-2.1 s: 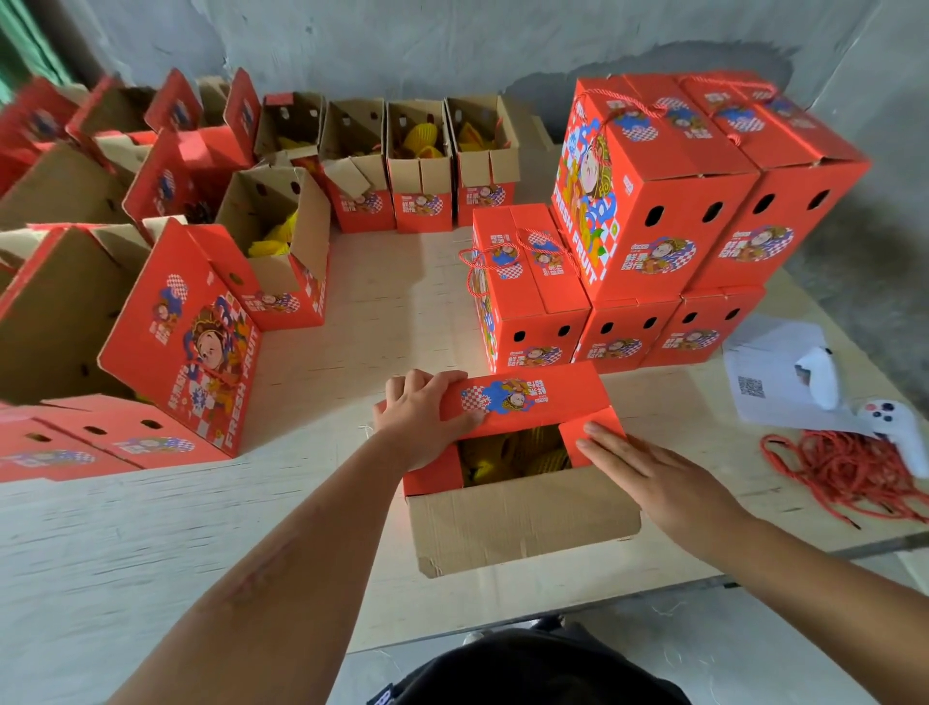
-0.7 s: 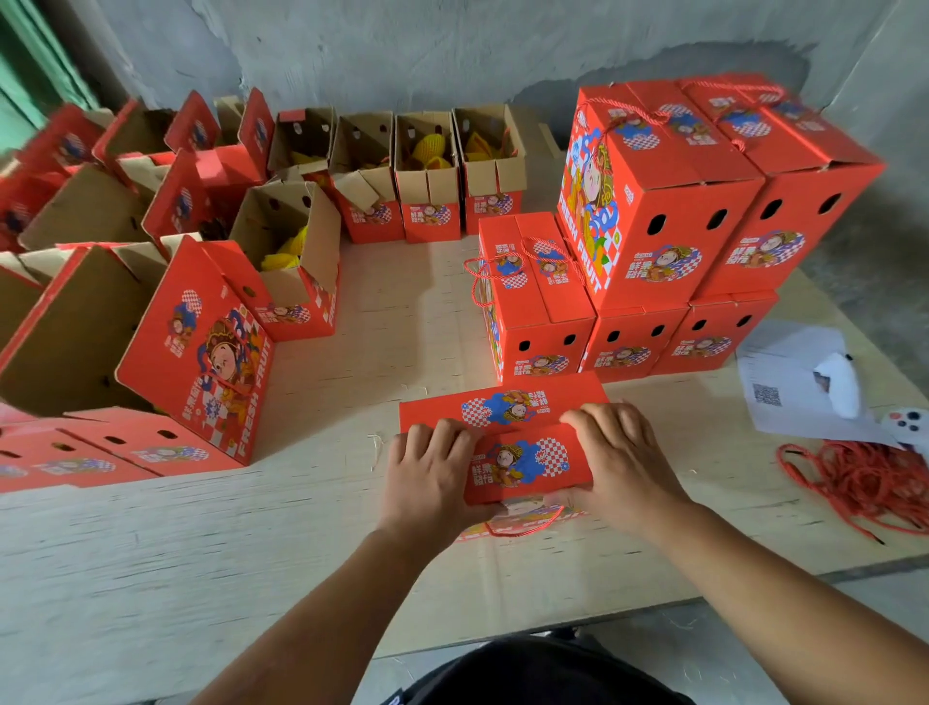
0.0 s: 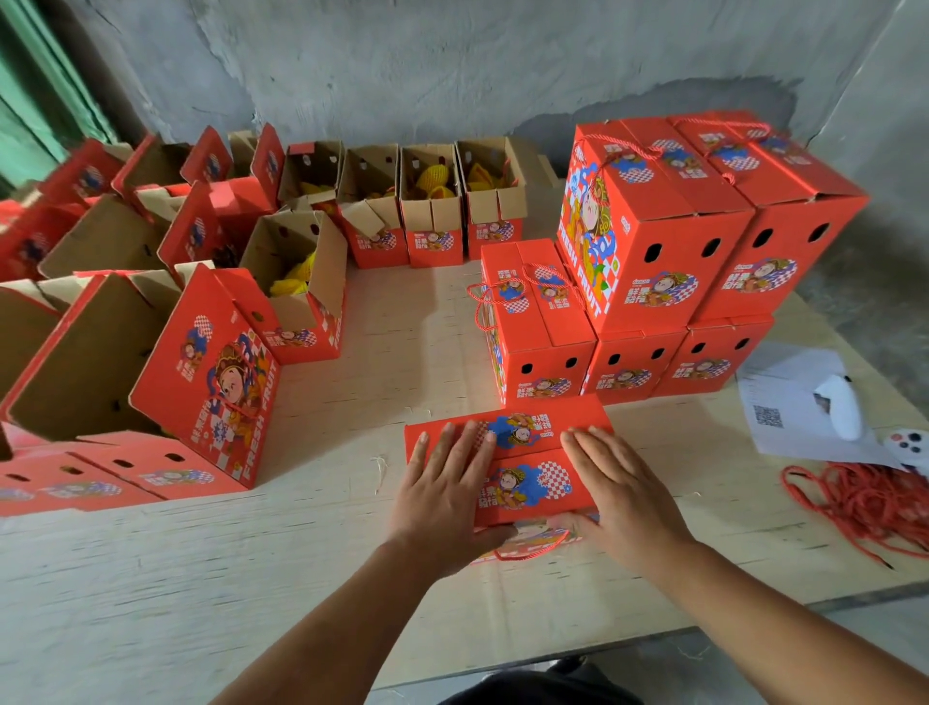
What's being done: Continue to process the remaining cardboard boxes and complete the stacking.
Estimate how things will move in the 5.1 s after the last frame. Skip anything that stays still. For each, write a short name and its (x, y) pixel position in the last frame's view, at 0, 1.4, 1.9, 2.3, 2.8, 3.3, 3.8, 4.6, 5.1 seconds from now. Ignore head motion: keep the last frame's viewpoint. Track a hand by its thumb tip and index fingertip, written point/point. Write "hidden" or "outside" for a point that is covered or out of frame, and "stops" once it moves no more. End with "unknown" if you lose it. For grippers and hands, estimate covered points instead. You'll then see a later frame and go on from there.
red fruit gift box with rope handles: (511, 470) (502, 479) (502, 485) (511, 479) (505, 499) (530, 475) (518, 476) (536, 310) (533, 236)
left hand: (518, 525)/(488, 431) (430, 455)/(446, 479) (486, 376)/(516, 388) (430, 407)/(431, 401) (437, 438)/(437, 420) (447, 458)/(441, 436) (492, 464)/(490, 452) (507, 240)/(516, 204) (536, 205)/(535, 191)
right hand: (548, 515)/(569, 441) (550, 461)/(572, 518) (503, 417)/(484, 418) (490, 332)/(494, 364) (469, 339)/(454, 372) (532, 383)/(544, 414) (570, 474)/(559, 464) (627, 201)/(599, 204) (558, 283)/(576, 209)

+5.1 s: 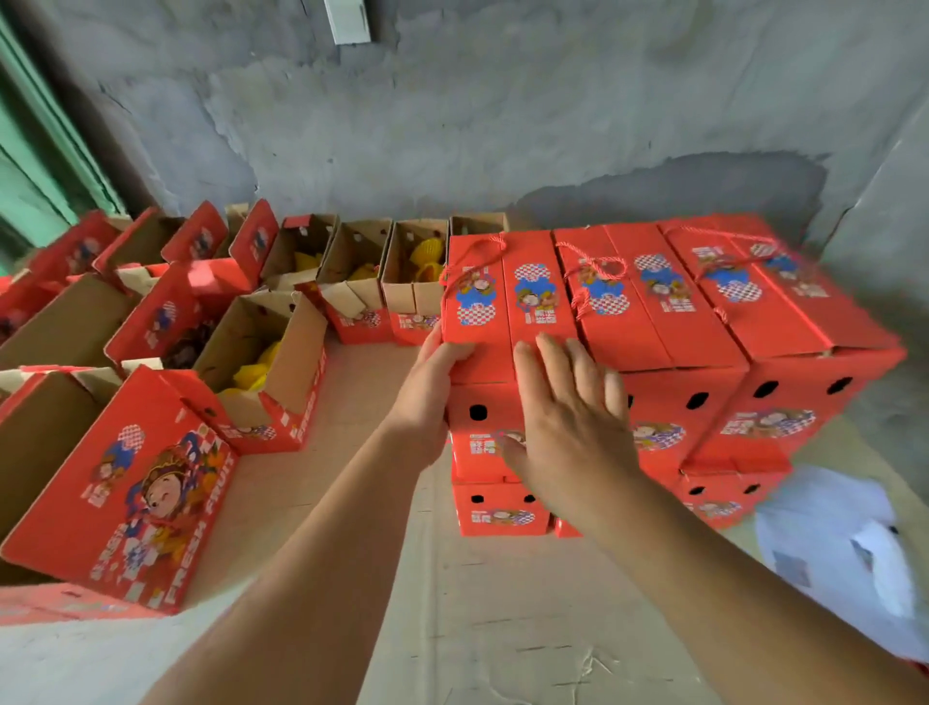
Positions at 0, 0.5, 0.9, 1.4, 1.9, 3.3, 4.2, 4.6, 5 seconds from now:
red fruit gift box with rope handles: (415, 279) (415, 279) (415, 279) (415, 279) (415, 279) (354, 401) (524, 626) (524, 636) (530, 646)
left hand: (479, 346)/(482, 323) (450, 349)/(460, 328) (339, 343)/(365, 327) unknown
right hand: (503, 438)/(527, 350) (489, 424)/(515, 347) (359, 379)/(361, 326) unknown

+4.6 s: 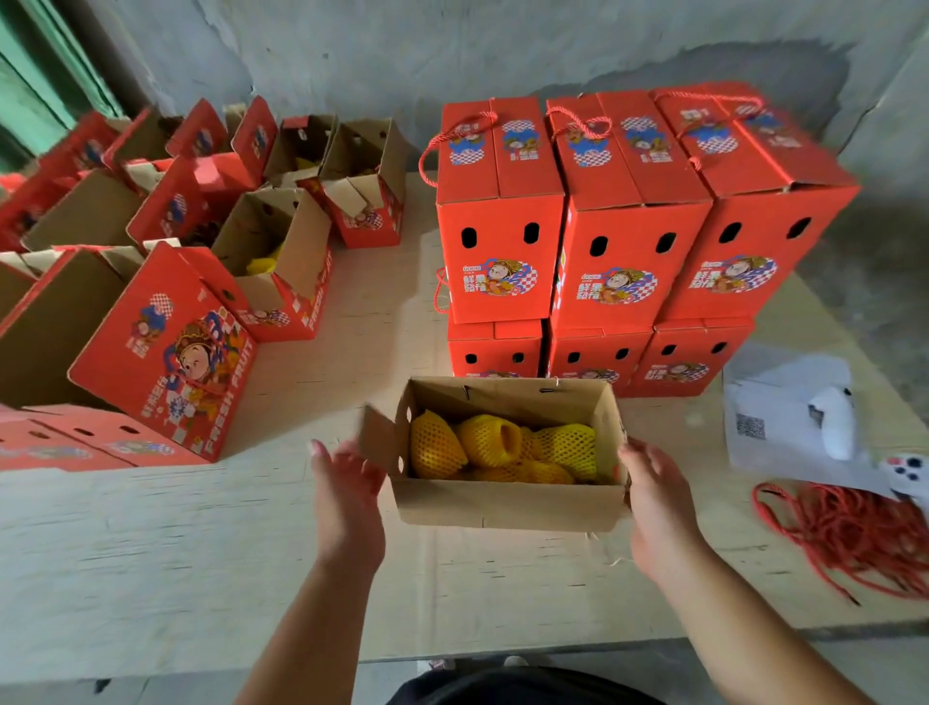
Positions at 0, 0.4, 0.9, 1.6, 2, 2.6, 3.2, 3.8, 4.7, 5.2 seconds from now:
red fruit gift box with rope handles: (508, 454) (511, 454) (515, 453) (512, 452) (508, 454) (508, 455) (508, 465) (505, 467) stops
left hand: (319, 445)/(374, 435) (418, 427)/(416, 440) (408, 439)/(406, 393) (414, 431)/(417, 397) (425, 409)/(423, 397) (431, 383)/(413, 399) (417, 420)/(422, 408) (400, 426)/(372, 378) (475, 455)/(464, 386) (458, 424)/(444, 378)
right hand: (628, 438)/(624, 439) (632, 459)/(621, 460) (622, 445)/(605, 460) (587, 425)/(600, 445) (584, 428)/(584, 397) (587, 396)/(606, 383) (588, 395)/(589, 377) (583, 402)/(575, 377) (537, 437)/(532, 376) (553, 417)/(551, 374)

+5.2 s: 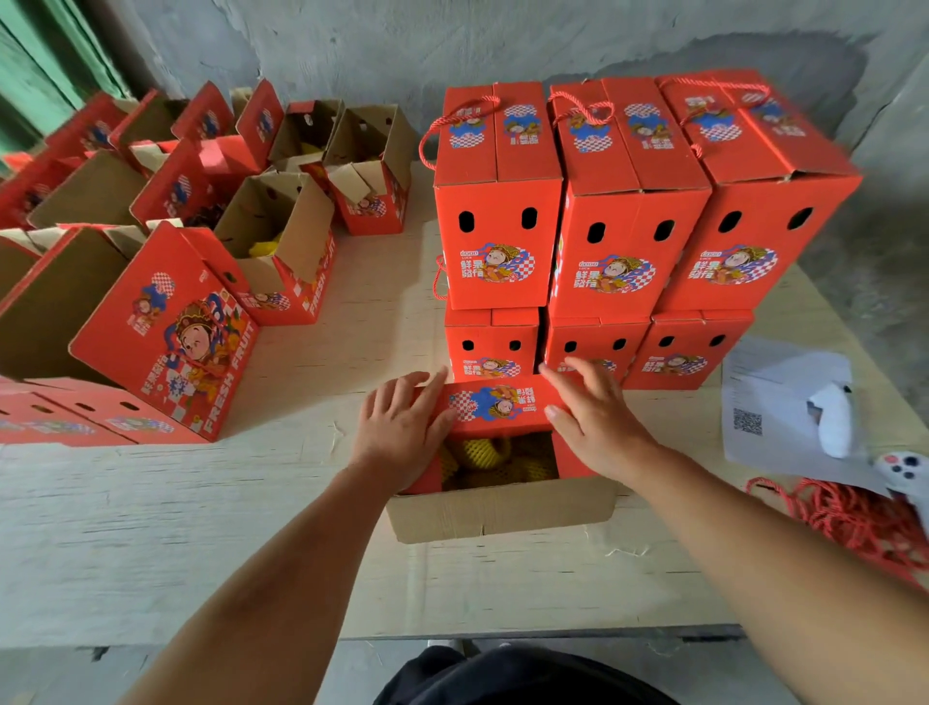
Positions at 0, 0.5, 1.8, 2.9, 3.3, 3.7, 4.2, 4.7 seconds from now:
red fruit gift box with rope handles: (502, 458) (503, 473) (494, 452) (497, 453) (495, 450) (494, 454) (496, 445) (463, 457)
left hand: (452, 408)/(439, 363) (416, 407)/(408, 410) (390, 450)/(398, 432) (482, 497)/(439, 430) (485, 492)/(431, 422) (479, 450)/(445, 386) (466, 480)/(449, 396) (446, 441)/(431, 417)
right hand: (546, 404)/(546, 361) (574, 418)/(577, 465) (577, 436)/(615, 398) (534, 489)/(555, 412) (531, 483)/(555, 407) (523, 435)/(535, 374) (517, 420)/(535, 369) (492, 473)/(506, 420)

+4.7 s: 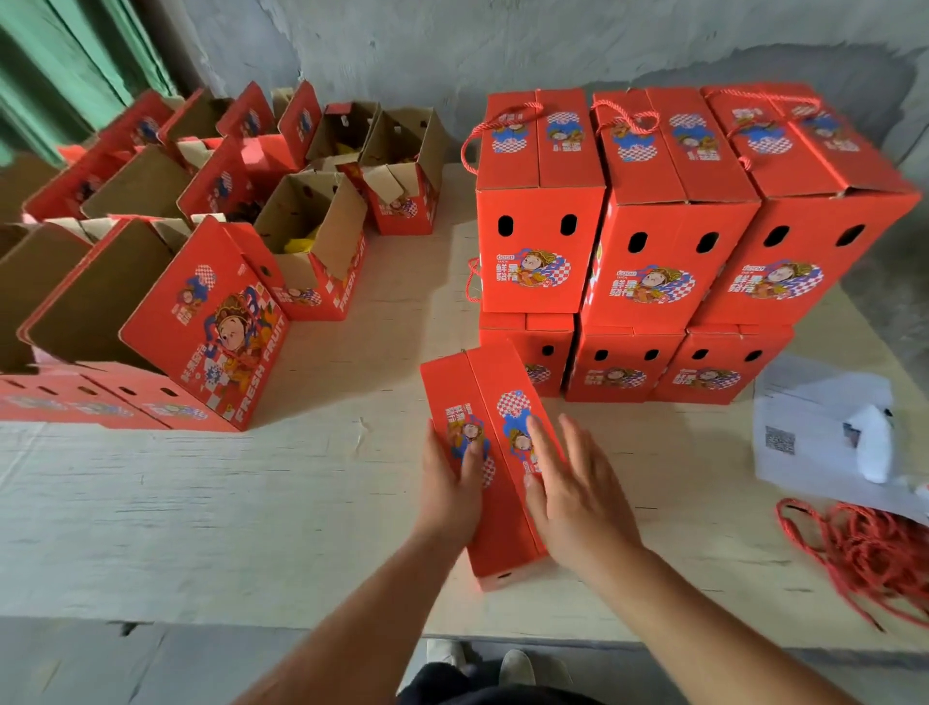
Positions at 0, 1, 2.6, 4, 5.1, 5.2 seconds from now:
red fruit gift box with rope handles: (493, 459) (508, 456) (525, 465) (717, 63) (696, 67) (699, 94)
left hand: (476, 443)/(461, 418) (384, 377)/(408, 402) (407, 397)/(406, 374) outside (605, 82)/(596, 66) (579, 112)/(573, 101)
right hand: (522, 477)/(538, 425) (540, 423)/(530, 439) (471, 355)/(498, 399) outside outside (818, 25)/outside

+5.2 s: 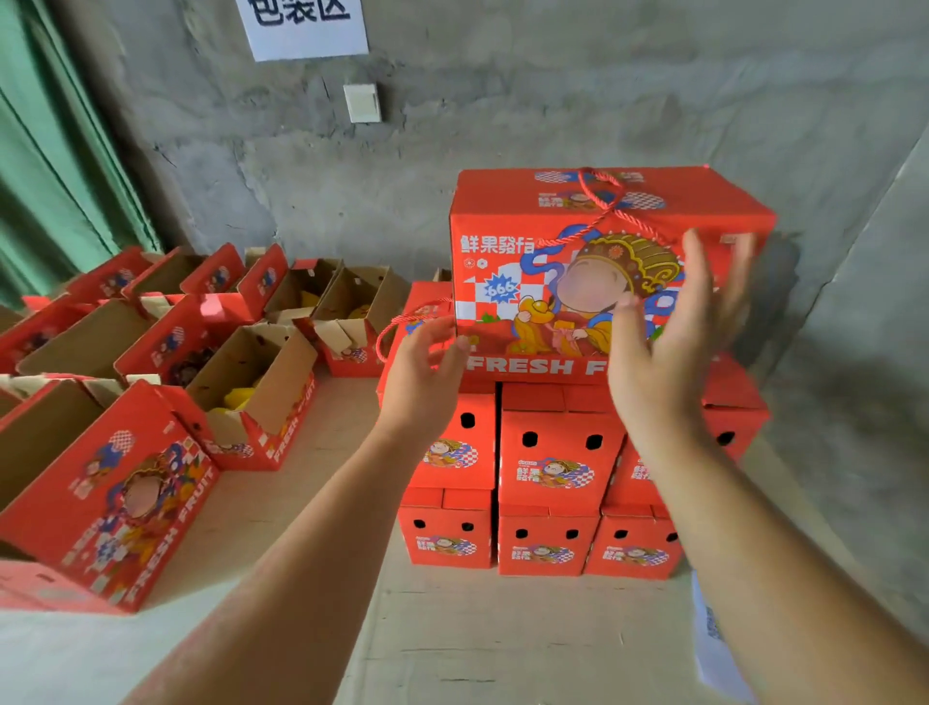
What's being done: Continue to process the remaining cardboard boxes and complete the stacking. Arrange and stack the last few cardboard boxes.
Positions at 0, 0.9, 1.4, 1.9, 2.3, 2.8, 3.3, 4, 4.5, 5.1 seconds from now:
red fruit gift box with rope handles: (426, 320) (426, 320) (428, 312) (418, 316) (362, 336) (283, 436) (308, 575) (517, 681) (537, 687) (533, 678)
left hand: (460, 336)/(460, 322) (297, 362)/(303, 337) (288, 389)/(307, 377) (290, 388)/(308, 380) (291, 384)/(303, 368) (285, 459)/(299, 452) (245, 546)/(251, 526) (334, 653)/(342, 622) (425, 638)/(400, 611) (446, 637)/(447, 610)
right hand: (634, 299)/(679, 246) (339, 371)/(363, 350) (416, 328)/(448, 320) (404, 337)/(415, 325) (324, 359)/(337, 355) (239, 512)/(258, 517) (366, 657)/(392, 662) outside/(676, 692) (749, 701)/(719, 678) (618, 677)/(710, 630)

